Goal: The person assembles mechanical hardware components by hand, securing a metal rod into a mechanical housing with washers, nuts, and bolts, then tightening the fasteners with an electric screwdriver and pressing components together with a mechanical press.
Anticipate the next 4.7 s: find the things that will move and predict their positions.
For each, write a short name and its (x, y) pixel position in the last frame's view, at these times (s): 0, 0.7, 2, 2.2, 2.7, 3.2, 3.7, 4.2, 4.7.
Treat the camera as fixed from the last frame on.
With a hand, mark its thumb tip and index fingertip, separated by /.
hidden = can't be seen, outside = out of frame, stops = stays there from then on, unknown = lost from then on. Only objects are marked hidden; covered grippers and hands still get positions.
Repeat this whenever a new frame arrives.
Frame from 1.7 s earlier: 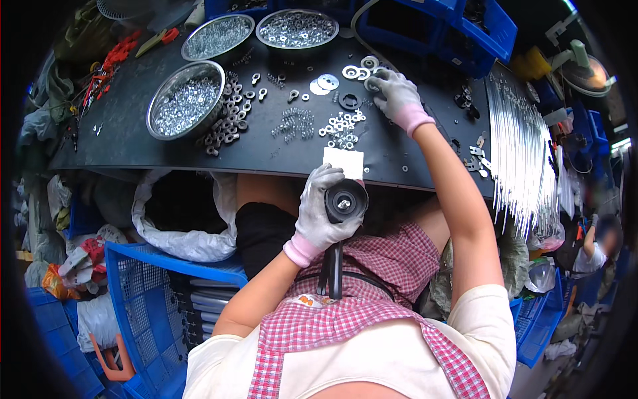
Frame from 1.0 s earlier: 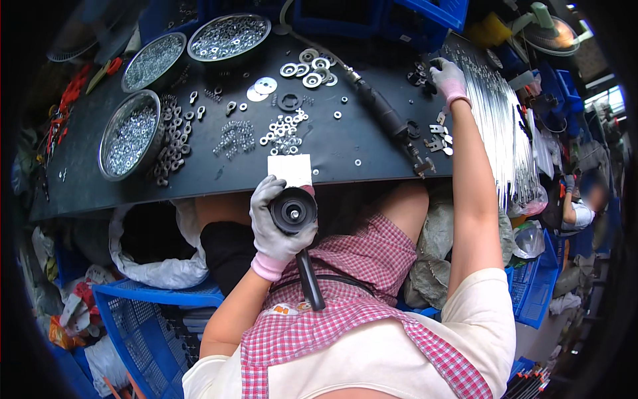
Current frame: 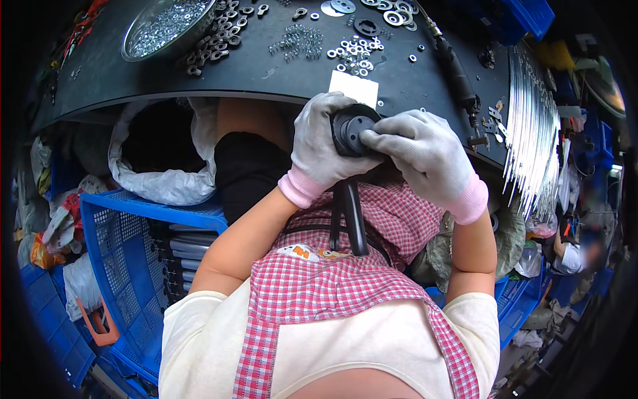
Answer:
black power screwdriver with hose: (458, 78) (458, 78) (538, 157) (515, 124) (467, 77) (446, 76) stops
left hand: (379, 154)/(348, 104) (376, 162)/(345, 104) (380, 161)/(356, 96) (381, 158)/(357, 97) (304, 146)/(298, 124) (335, 163)/(336, 149) (337, 158)/(340, 157) (336, 159)/(337, 156) (365, 167)/(346, 101)
right hand: (389, 154)/(374, 140) (394, 156)/(364, 136) (566, 178)/(573, 105) (551, 164)/(550, 74) (453, 76)/(473, 66) (382, 165)/(370, 151) (343, 172)/(333, 186) (332, 174)/(329, 180) (441, 81)/(462, 68)

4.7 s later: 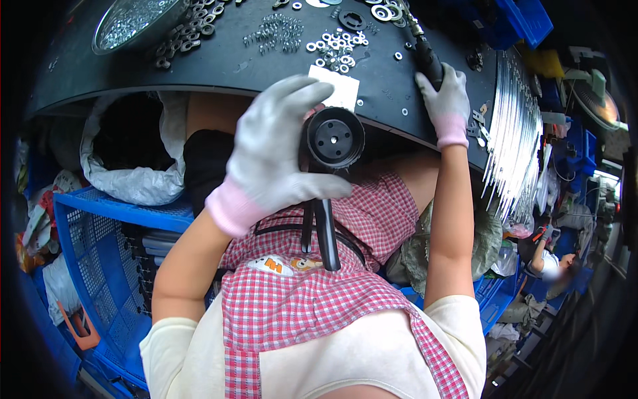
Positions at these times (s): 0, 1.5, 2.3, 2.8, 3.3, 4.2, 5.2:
black caulking gun handle assembly with rod: (329, 162) (333, 157) (334, 149) (335, 152) (334, 151) (337, 159) (331, 160)
black power screwdriver with hose: (434, 75) (405, 84) (409, 78) (426, 95) (499, 63) (451, 95) (451, 95)
small metal washer: hidden hidden hidden hidden hidden (326, 50) (341, 129)
left hand: (338, 170)/(321, 98) (362, 164)/(338, 94) (365, 156)/(333, 87) (364, 160)/(335, 96) (357, 166)/(335, 94) (360, 171)/(341, 91) (274, 137)/(273, 121)
right hand: (422, 78)/(446, 67) (495, 95)/outside (402, 44)/outside (437, 65)/(414, 7) (475, 51)/(495, 43) (322, 49)/(332, 35) (334, 181)/(326, 156)

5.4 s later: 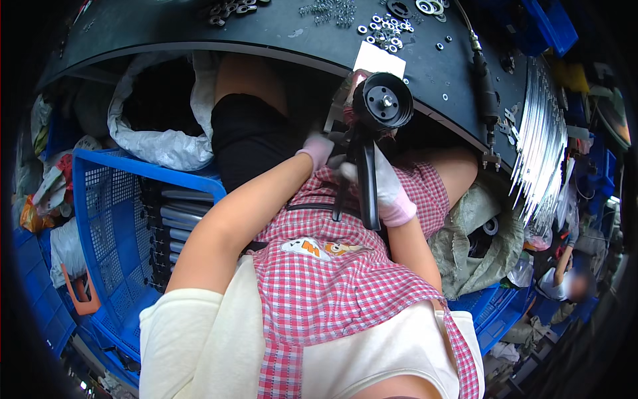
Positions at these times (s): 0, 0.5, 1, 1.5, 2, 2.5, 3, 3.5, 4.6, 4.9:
small metal washer: (388, 102) (388, 102) (417, 89) (418, 93) (410, 92) (399, 98) (391, 107) (397, 109) hidden hidden
large metal washer: hidden hidden hidden hidden hidden hidden hidden hidden (429, 114) (415, 86)
left hand: (327, 142)/(328, 135) (341, 132)/(339, 124) (376, 109)/(379, 74) (399, 108)/(398, 99) (399, 106)/(392, 101) (402, 110)/(386, 104) (397, 120)/(383, 108) (406, 137)/(392, 76) (408, 113)/(422, 108) (404, 93)/(416, 77)
right hand: (345, 162)/(342, 140) (345, 142)/(343, 141) (427, 104)/(428, 75) (423, 108)/(432, 80) (477, 97)/(434, 86) (473, 116)/(425, 83) (438, 53)/(433, 57) (445, 22)/(446, 14) outside outside

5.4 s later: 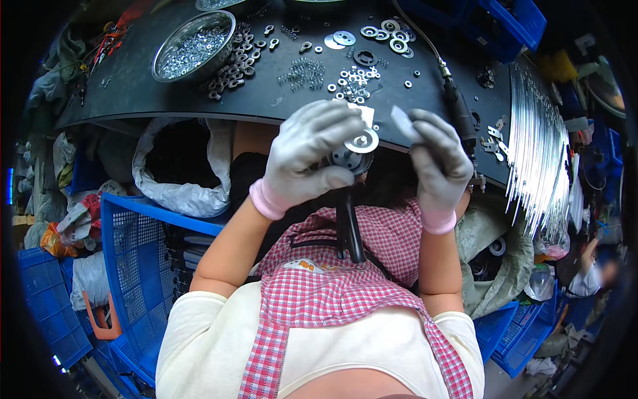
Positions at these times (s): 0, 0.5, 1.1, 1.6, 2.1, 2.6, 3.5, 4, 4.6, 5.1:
black caulking gun handle assembly with rod: (348, 180) (348, 180) (348, 180) (348, 180) (348, 180) (348, 180) (348, 180) (348, 180) (358, 191) (498, 269)
white plastic piston disc: (404, 124) (360, 141) (369, 147) (368, 149) (367, 143) (370, 142) (366, 140) (374, 145) (369, 137) (595, 299)
small metal nut: hidden hidden (376, 75) (373, 75) (369, 139) (371, 141) (367, 138) (377, 142) (371, 137) hidden
left hand: (359, 178)/(357, 118) (371, 167)/(367, 114) (377, 167)/(375, 123) (377, 173)/(364, 121) (391, 172)/(369, 117) (396, 171)/(371, 115) (389, 173)/(369, 116) (365, 158)/(358, 148) (362, 158)/(359, 133) (353, 214)/(362, 186)
right hand: (403, 145)/(405, 125) (415, 151)/(395, 136) (379, 79)/(387, 72) (374, 86)/(374, 74) (374, 150)/(377, 131) (375, 148)/(377, 131) (376, 148)/(371, 124) (387, 127)/(384, 104) (371, 169)/(358, 127) (573, 285)/(570, 251)

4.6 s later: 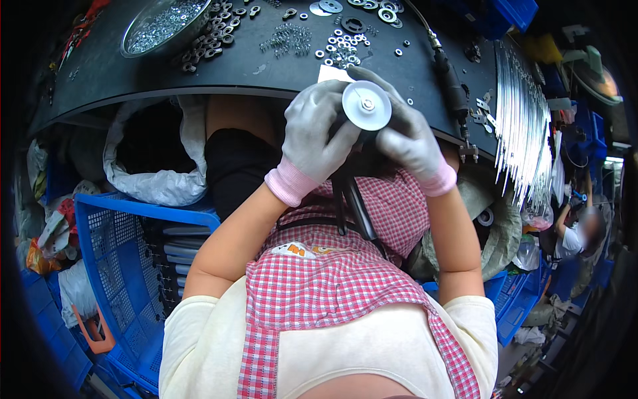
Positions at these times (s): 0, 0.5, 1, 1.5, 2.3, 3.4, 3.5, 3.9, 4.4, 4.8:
black caulking gun handle assembly with rod: (357, 162) (509, 231) (531, 257) (536, 189) (388, 120) (375, 250) (370, 210) (374, 198) (448, 208) (444, 198)
white plastic piston disc: (366, 105) (598, 265) (575, 287) hidden hidden (507, 340) (550, 268) (558, 240) hidden hidden
aluminium tube: hidden hidden hidden hidden (367, 341) (564, 261) (559, 275) (554, 281) (547, 282) (530, 265)
left hand: (356, 128)/(353, 101) (350, 187)/(360, 157) (386, 239)/(370, 237) (433, 209)/(409, 217) (342, 136)/(370, 118) (352, 234)/(367, 231) (346, 209)/(356, 205) (345, 197)/(357, 193) (428, 205)/(432, 202) (446, 188)/(457, 165)
right hand: (372, 137)/(353, 94) (576, 252)/(575, 220) (542, 319)/(545, 302) (512, 220)/(536, 228) (359, 322)/(371, 318) (570, 339)/(575, 321) (561, 348)/(567, 331) (553, 348)/(562, 329) (535, 295)/(537, 238) (490, 237)/(493, 205)

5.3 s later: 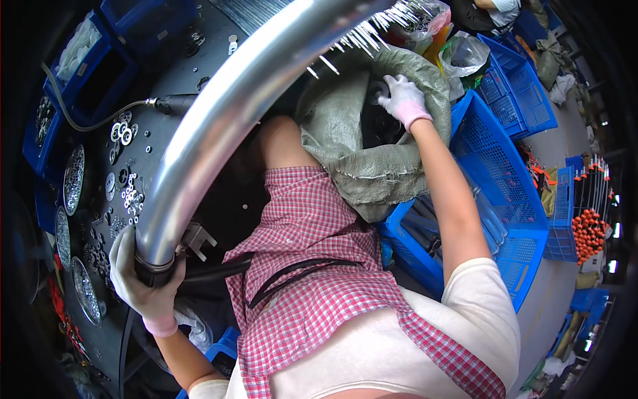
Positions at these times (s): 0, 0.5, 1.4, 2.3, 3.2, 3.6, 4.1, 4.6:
black caulking gun handle assembly with rod: (159, 273) (183, 281) (145, 291) (154, 295) (150, 306) (164, 352) outside outside
aluminium tube: (224, 110) (288, 187) (295, 223) (284, 233) (221, 246) (186, 297) (133, 341) outside
black ribbed end cap: (381, 95) (384, 83) (459, 161) (432, 176) (405, 111) (370, 168) (93, 73) (253, 387)
left hand: (176, 255)/(133, 228) (199, 284)/(174, 252) (162, 312)/(152, 265) (166, 311)/(163, 272) (165, 314)/(153, 261) (173, 349)/(153, 302) outside outside
right hand: (376, 96)/(380, 78) (414, 88)/(369, 71) (453, 196)/(464, 176) (428, 231)/(416, 139) (411, 162)/(355, 56) (395, 219)/(295, 90) unknown

